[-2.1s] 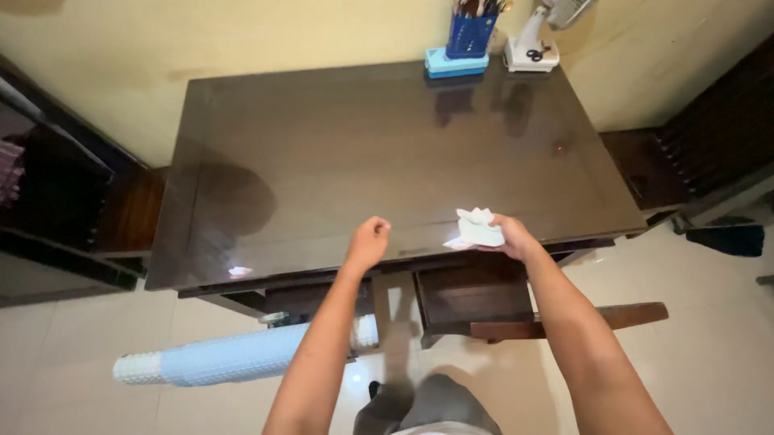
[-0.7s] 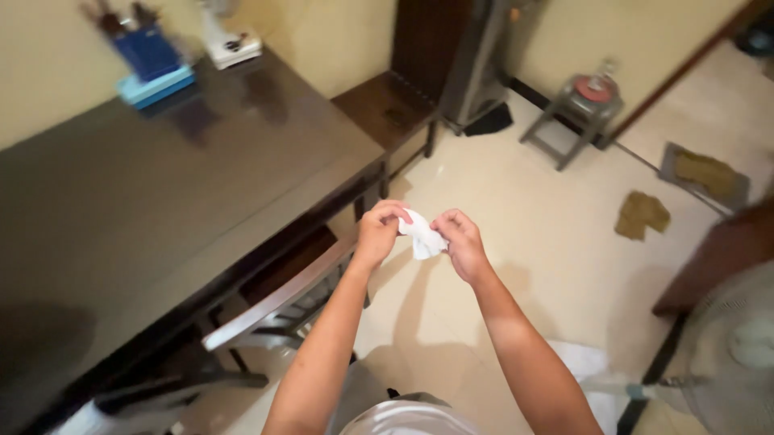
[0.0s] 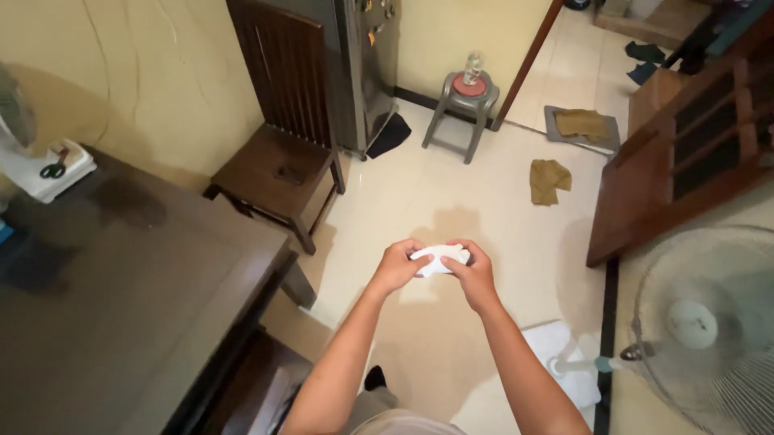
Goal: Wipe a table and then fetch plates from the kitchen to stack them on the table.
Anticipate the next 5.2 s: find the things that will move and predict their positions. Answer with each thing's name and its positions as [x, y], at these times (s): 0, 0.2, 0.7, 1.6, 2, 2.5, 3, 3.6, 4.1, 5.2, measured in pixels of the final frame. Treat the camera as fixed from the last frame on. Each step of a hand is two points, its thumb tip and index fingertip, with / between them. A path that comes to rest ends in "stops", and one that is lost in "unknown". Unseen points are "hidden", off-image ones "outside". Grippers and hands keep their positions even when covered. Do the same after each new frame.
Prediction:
white tissue: [439, 259] [433, 241] [431, 205] [476, 107] [522, 66] [568, 60] [572, 47] [510, 45] [504, 63] [478, 77]
left hand: [431, 257]/[427, 255] [427, 235]/[423, 236] [422, 197]/[424, 197] [471, 93]/[471, 96] [515, 55]/[514, 56] [566, 50]/[562, 53] [575, 30]/[572, 33] [506, 29]/[505, 34] [483, 26]/[483, 30] [483, 5]/[483, 9]
right hand: [443, 258]/[448, 247] [441, 236]/[441, 229] [435, 199]/[432, 194] [483, 91]/[482, 90] [531, 48]/[536, 49] [576, 44]/[572, 51] [582, 33]/[577, 37] [523, 34]/[521, 38] [513, 54]/[512, 56] [497, 66]/[498, 70]

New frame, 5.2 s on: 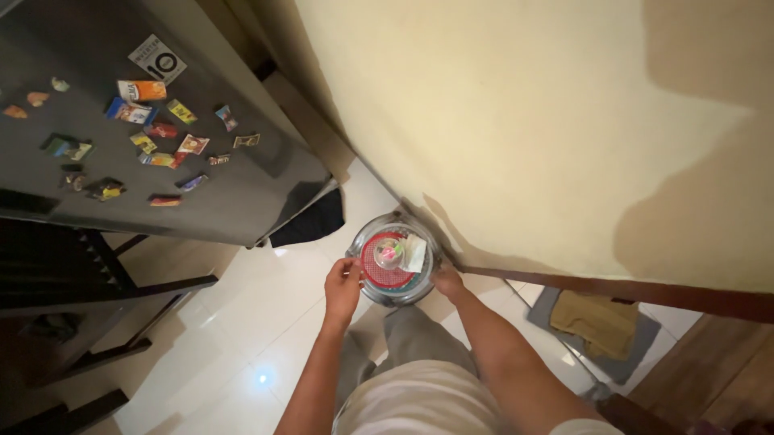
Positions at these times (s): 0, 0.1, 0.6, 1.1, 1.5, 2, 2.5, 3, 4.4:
left hand: [357, 262]/[360, 262] [358, 262]/[362, 261] [359, 271]/[363, 270] [359, 312]/[363, 315] [383, 337]/[388, 345] [495, 404]/[502, 414] outside outside outside
right hand: [429, 276]/[434, 276] [429, 277]/[433, 278] [417, 279]/[416, 276] [409, 327]/[405, 329] [442, 379]/[432, 381] outside outside outside outside

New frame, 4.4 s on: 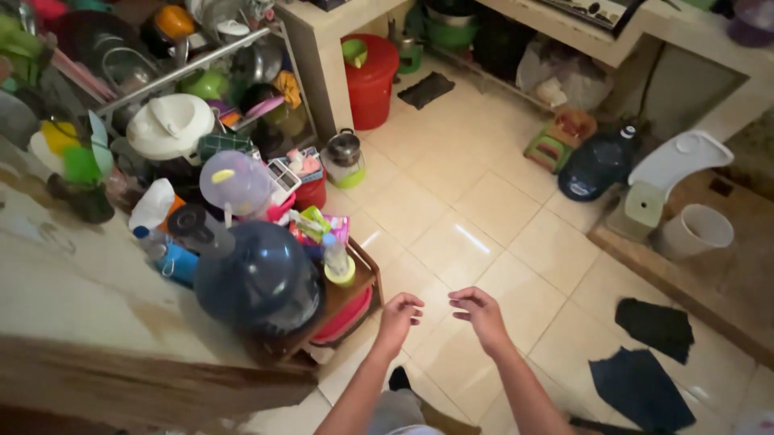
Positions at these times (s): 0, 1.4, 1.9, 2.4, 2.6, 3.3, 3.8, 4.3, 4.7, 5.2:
left hand: [413, 308]/[420, 305] [396, 122]/[400, 119] [359, 80]/[361, 77] [318, 58]/[319, 55] [314, 51]/[314, 48] [255, 47]/[256, 43] [212, 47]/[212, 43] [202, 54]/[202, 49] [193, 51]/[193, 48] [192, 51]/[192, 48]
right hand: [460, 299]/[454, 296] [420, 104]/[415, 105] [384, 59]/[380, 60] [350, 30]/[346, 31] [332, 21]/[328, 22] [265, 25]/[260, 26] [225, 26]/[220, 27] outside outside outside

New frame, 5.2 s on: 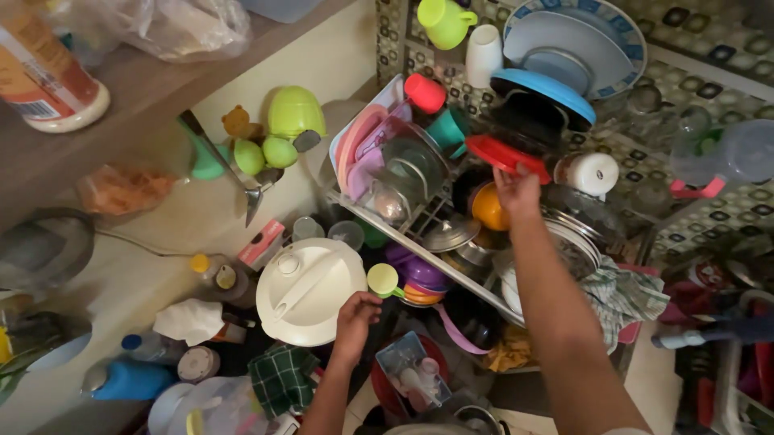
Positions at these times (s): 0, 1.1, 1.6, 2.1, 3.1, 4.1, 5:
red plastic plate: [508, 158] [410, 279] [331, 407] outside outside outside outside
left hand: [371, 304]/[377, 303] [345, 312]/[365, 304] outside/[280, 410] outside outside outside outside
right hand: [519, 164]/[515, 156] [457, 294]/[446, 275] [389, 393]/[360, 371] outside outside outside outside

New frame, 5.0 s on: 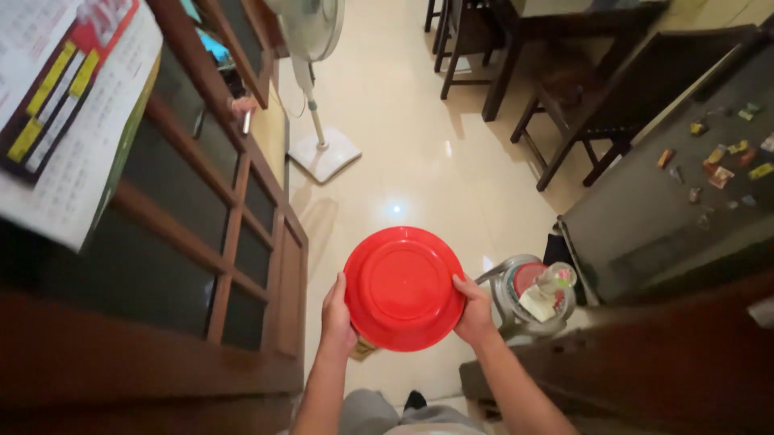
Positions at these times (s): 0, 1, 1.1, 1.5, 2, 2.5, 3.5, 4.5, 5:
red plastic plate: [404, 288] [393, 97] [399, 85] [428, 22] outside outside outside outside outside
left hand: [339, 274]/[359, 266] [352, 84]/[366, 84] [360, 72]/[373, 73] [389, 19]/[401, 22] outside outside outside outside outside
right hand: [456, 276]/[440, 263] [415, 106]/[411, 105] [419, 93]/[416, 91] [452, 18]/[447, 17] outside outside outside outside outside

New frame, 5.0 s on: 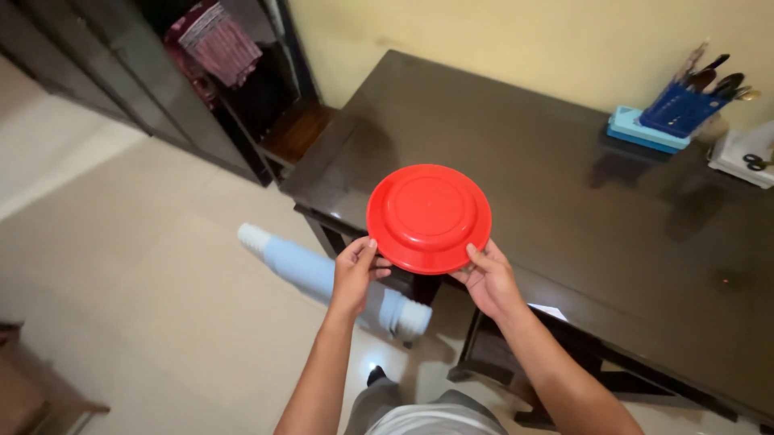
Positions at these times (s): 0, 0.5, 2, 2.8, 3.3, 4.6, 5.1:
red plastic plate: [428, 217] [452, 196] [481, 177] [476, 169] [476, 169] [476, 169] hidden
left hand: [371, 241]/[382, 241] [397, 197]/[404, 201] [429, 190]/[434, 193] [446, 186]/[451, 190] [476, 213]/[482, 218] outside outside
right hand: [472, 244]/[464, 229] [472, 217]/[470, 206] [478, 190]/[481, 189] [485, 197]/[487, 194] [514, 295]/[515, 288] outside outside

